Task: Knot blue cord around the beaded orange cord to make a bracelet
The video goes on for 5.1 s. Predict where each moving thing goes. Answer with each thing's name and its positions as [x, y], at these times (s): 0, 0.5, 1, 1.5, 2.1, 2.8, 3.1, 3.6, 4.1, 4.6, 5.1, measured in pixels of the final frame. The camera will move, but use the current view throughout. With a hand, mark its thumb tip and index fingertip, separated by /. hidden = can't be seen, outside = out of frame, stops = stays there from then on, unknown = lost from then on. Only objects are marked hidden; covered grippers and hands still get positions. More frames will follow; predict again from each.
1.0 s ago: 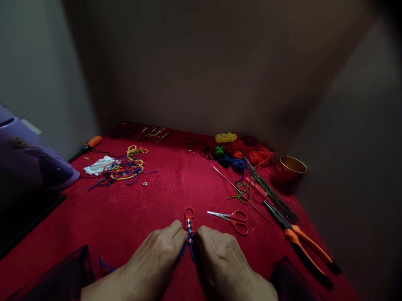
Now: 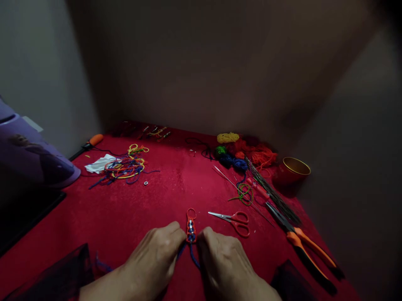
beaded orange and blue cord bracelet: [191, 232] [193, 233] [193, 232] [194, 234] [195, 236] stops
left hand: [171, 247]/[186, 252] [168, 245]/[185, 246] [172, 252]/[190, 252] [172, 245]/[187, 255] [172, 249]/[188, 252] [177, 248]/[191, 252] [176, 251]/[188, 255] [181, 252]/[190, 259] [179, 251]/[190, 259] [183, 250]/[190, 259] [184, 248]/[186, 267]
right hand: [212, 250]/[202, 254] [217, 255]/[200, 251] [212, 243]/[201, 245] [205, 254]/[199, 265] [205, 255]/[202, 262] [219, 260]/[200, 255] [221, 264]/[200, 256] [228, 264]/[204, 253] [228, 266]/[206, 252] [219, 261]/[206, 261] [213, 257]/[207, 259]

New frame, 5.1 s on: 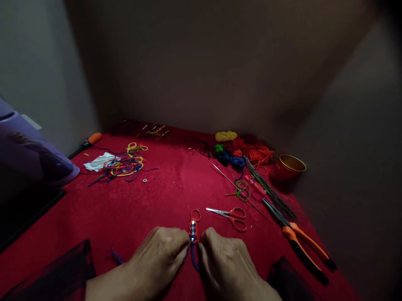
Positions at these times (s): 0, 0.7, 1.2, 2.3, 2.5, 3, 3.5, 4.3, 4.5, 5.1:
left hand: [182, 242]/[184, 260] [186, 250]/[193, 258] [188, 246]/[196, 254] [166, 257]/[190, 252] [166, 260]/[192, 253] [177, 250]/[191, 256] [184, 248]/[191, 260] [186, 250]/[191, 259] [186, 251]/[189, 259] [188, 247]/[188, 263]
right hand: [211, 251]/[205, 253] [208, 249]/[206, 256] [211, 245]/[207, 252] [207, 247]/[200, 254] [208, 246]/[203, 253] [211, 253]/[206, 261] [209, 256]/[201, 254] [211, 252]/[204, 257] stops

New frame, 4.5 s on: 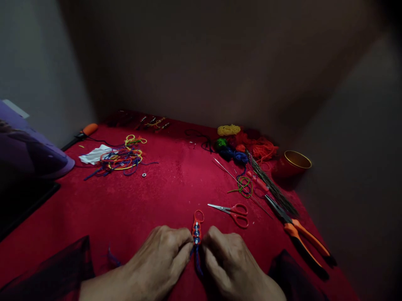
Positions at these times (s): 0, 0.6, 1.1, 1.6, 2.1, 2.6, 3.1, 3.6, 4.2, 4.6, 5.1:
left hand: [187, 247]/[190, 255] [189, 243]/[188, 259] [185, 241]/[196, 250] [185, 242]/[197, 250] [187, 242]/[197, 250] [193, 240]/[203, 247] [190, 240]/[200, 248] [188, 233]/[189, 248] [193, 234]/[195, 240] [198, 245]/[199, 256] [197, 246]/[204, 256]
right hand: [211, 248]/[205, 256] [209, 249]/[205, 257] [212, 240]/[208, 247] [215, 267]/[210, 270] [215, 269]/[212, 276] [208, 243]/[199, 240] [212, 246]/[208, 252] [209, 249]/[204, 251] [208, 245]/[207, 246] [210, 250]/[216, 246] [208, 254]/[215, 253]

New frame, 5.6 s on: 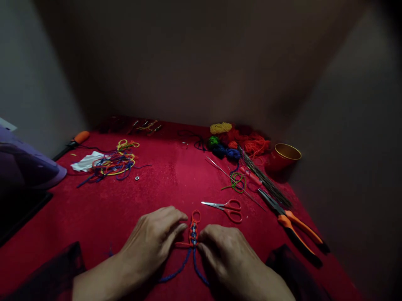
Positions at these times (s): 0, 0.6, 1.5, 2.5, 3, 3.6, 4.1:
left hand: [183, 224]/[189, 227] [191, 228]/[206, 224] [184, 221]/[196, 221] [171, 252]/[190, 250] [170, 262]/[192, 259] [169, 254]/[192, 251] [173, 251]/[193, 252]
right hand: [204, 243]/[202, 253] [204, 241]/[201, 250] [207, 242]/[208, 256] [219, 250]/[202, 245] [218, 253]/[201, 253] [230, 231]/[215, 225] [223, 254]/[204, 251]

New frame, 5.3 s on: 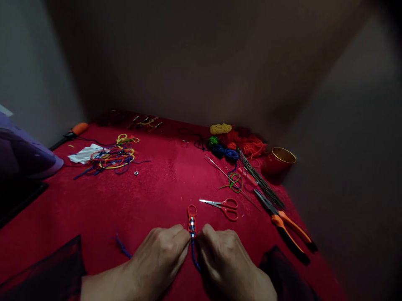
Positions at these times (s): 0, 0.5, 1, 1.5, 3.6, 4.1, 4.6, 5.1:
beaded orange and blue cord bracelet: [192, 228] [191, 223] [189, 222] [190, 222] [185, 228] [188, 226] [192, 238] [193, 240]
left hand: [180, 240]/[187, 252] [184, 243]/[196, 249] [186, 241]/[191, 251] [186, 241]/[198, 245] unknown
right hand: [208, 243]/[200, 249] [204, 238]/[202, 244] [204, 240]/[203, 246] [203, 237]/[204, 247] [204, 255]/[202, 267] [203, 258]/[200, 266] [209, 261]/[206, 271] [205, 264]/[202, 273]

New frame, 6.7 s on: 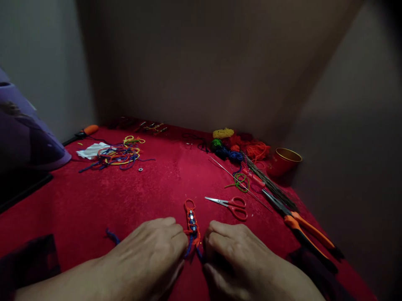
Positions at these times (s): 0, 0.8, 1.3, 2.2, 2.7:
left hand: [172, 256]/[184, 257] [190, 238]/[191, 246] [193, 234]/[191, 240] [195, 233]/[189, 241] [177, 218]/[180, 225]
right hand: [214, 264]/[213, 267] [211, 249]/[216, 254] [217, 231]/[214, 239] [204, 241]/[203, 250] [199, 239]/[200, 247]

